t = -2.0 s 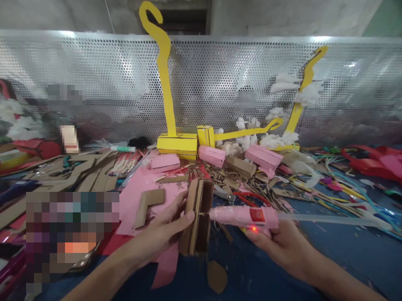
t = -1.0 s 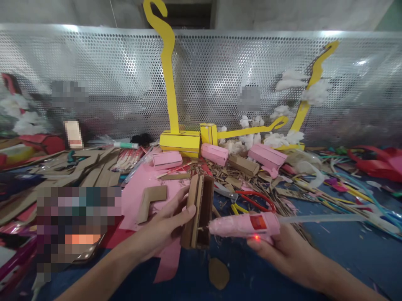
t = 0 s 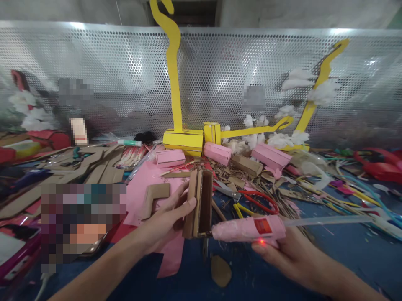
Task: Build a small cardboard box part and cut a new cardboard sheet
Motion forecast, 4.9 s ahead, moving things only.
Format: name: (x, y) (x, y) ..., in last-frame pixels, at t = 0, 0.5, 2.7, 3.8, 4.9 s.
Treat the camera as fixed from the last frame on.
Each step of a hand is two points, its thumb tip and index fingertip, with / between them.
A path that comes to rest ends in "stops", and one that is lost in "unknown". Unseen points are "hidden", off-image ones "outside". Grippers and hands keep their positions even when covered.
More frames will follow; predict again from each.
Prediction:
brown cardboard box: (199, 204) (198, 202) (186, 185) (177, 179) (198, 203)
pink hot glue gun: (253, 229) (253, 229) hidden (353, 213) (353, 213)
narrow cardboard strip: (218, 210) (218, 210) (218, 210) (224, 204) (214, 199)
left hand: (196, 197)/(193, 178) (196, 194)/(191, 176) (182, 182)/(185, 176) (172, 176)/(176, 171) (197, 199)/(196, 180)

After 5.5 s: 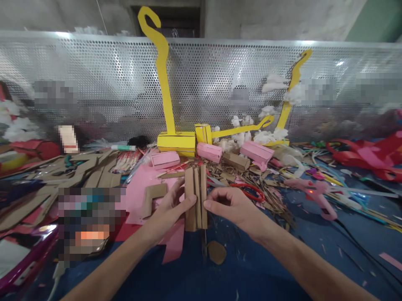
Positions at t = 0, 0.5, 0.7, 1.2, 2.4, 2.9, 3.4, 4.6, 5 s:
brown cardboard box: (195, 199) (195, 199) (195, 198) (195, 199) (199, 207) (199, 201) (200, 202) (200, 203) (196, 202)
narrow cardboard strip: (204, 196) (203, 198) (203, 198) (203, 197) (210, 209) (210, 207) (211, 208) (211, 209) (207, 202)
left hand: (196, 194)/(193, 176) (194, 194)/(192, 177) (195, 195)/(192, 176) (197, 195)/(193, 177) (203, 211)/(196, 181) (201, 211)/(195, 180) (201, 213)/(196, 185) (201, 214)/(195, 183) (200, 201)/(193, 178)
right hand: (203, 204)/(208, 210) (202, 204)/(207, 211) (202, 203)/(207, 210) (203, 203)/(207, 210) (209, 191)/(216, 201) (211, 195)/(218, 203) (211, 199)/(219, 207) (212, 198)/(218, 208) (211, 196)/(211, 202)

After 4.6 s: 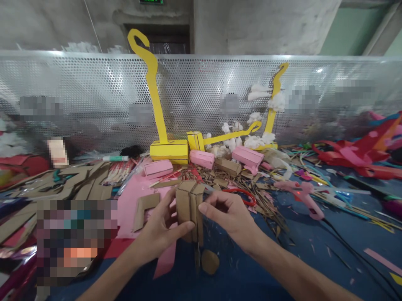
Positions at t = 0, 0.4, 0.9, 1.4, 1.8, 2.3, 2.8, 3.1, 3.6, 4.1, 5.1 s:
brown cardboard box: (190, 212) (187, 211) (184, 208) (184, 208) (185, 203) (177, 201) (177, 201) (179, 201) (179, 205) (175, 200) (174, 200)
narrow cardboard strip: (200, 217) (197, 210) (194, 206) (194, 206) (192, 205) (182, 210) (182, 211) (184, 211) (185, 211) (176, 202) (176, 202)
left hand: (191, 222)/(186, 191) (191, 210)/(185, 187) (189, 206)/(184, 186) (190, 207)/(185, 186) (187, 206)/(182, 181) (180, 200)/(170, 177) (177, 201)/(170, 179) (176, 200)/(172, 180) (173, 194)/(173, 181) (161, 184)/(165, 185) (160, 185)/(167, 187)
right hand: (200, 206)/(208, 216) (200, 204)/(201, 210) (195, 213)/(203, 222) (194, 214)/(201, 223) (196, 215)/(200, 222) (193, 220)/(196, 227) (194, 222)/(194, 227) (195, 220)/(197, 228) (195, 214)/(196, 221) (206, 206)/(197, 205) (200, 215)/(194, 211)

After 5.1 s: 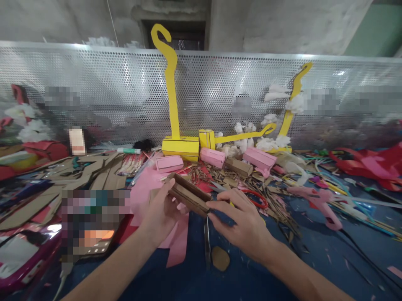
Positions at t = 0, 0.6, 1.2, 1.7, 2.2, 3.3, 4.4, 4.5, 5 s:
brown cardboard box: (189, 195) (196, 196) (200, 197) (202, 197) (202, 197) (199, 194) (199, 194) (200, 194) (205, 202)
narrow cardboard strip: (190, 196) (199, 190) (208, 194) (210, 195) (209, 194) (207, 192) (208, 191) (208, 191) (214, 205)
left hand: (176, 178)/(181, 181) (198, 199)/(195, 189) (198, 197)/(197, 186) (206, 212)/(200, 183) (207, 216)/(203, 186) (207, 214)/(198, 184) (209, 218)/(196, 182) (208, 216)/(196, 181) (207, 229)/(194, 187)
right hand: (214, 211)/(208, 207) (222, 204)/(213, 204) (212, 209)/(215, 216) (211, 214)/(217, 220) (212, 212)/(217, 220) (209, 210)/(215, 219) (204, 215)/(207, 221) (204, 215)/(207, 223) (224, 191)/(225, 199)

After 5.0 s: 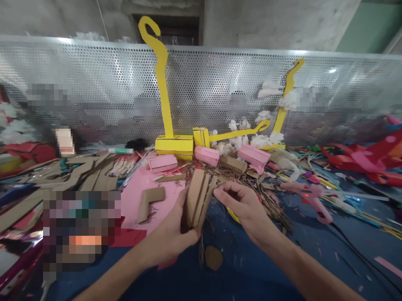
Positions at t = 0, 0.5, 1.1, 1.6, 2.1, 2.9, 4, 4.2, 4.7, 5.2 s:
brown cardboard box: (198, 201) (200, 202) (200, 203) (199, 203) (199, 203) (205, 207) (204, 208) stops
narrow cardboard strip: (207, 204) (208, 205) (208, 205) (208, 206) (207, 206) (212, 215) (210, 210) (210, 211) (210, 214) (211, 217)
left hand: (200, 229)/(187, 187) (199, 229)/(189, 186) (198, 232)/(190, 188) (199, 231)/(193, 183) (195, 233)/(187, 181) (197, 243)/(193, 186) (202, 237)/(197, 191) (207, 246)/(198, 193) (202, 247)/(194, 192) (205, 251)/(192, 191)
right hand: (216, 190)/(218, 198) (215, 190)/(218, 201) (215, 192)/(216, 200) (218, 189)/(226, 206) (218, 189)/(224, 187) (221, 197)/(217, 178) (221, 184)/(213, 181) (221, 184)/(214, 181) (222, 186)/(215, 180) (221, 188)/(215, 178)

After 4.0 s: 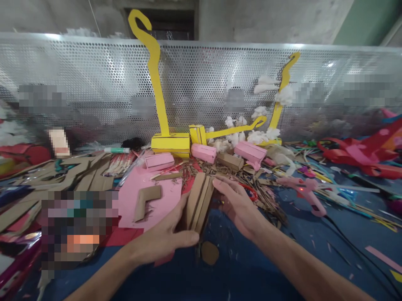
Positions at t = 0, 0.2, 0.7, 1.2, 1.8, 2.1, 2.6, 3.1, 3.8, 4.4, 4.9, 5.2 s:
narrow cardboard strip: (205, 207) (206, 207) (206, 210) (206, 213) (207, 215) (208, 215) (208, 218) (208, 215) stops
left hand: (197, 233)/(193, 188) (203, 242)/(194, 190) (198, 243)/(190, 189) (200, 247)/(188, 188) (196, 243)/(188, 187) (196, 243)/(187, 187) (196, 242)/(189, 187) (195, 243)/(189, 187) (195, 243)/(191, 187) (197, 242)/(188, 186) (194, 239)/(186, 187) (196, 242)/(188, 187)
right hand: (215, 181)/(208, 178) (215, 181)/(209, 178) (216, 182)/(211, 177) (215, 185)/(210, 175) (214, 192)/(209, 175) (214, 193)/(210, 176) (216, 200)/(213, 178) (215, 196)/(211, 177) (211, 195)/(207, 175) (213, 194)/(209, 176) (215, 196)/(209, 177) (215, 191)/(208, 176)

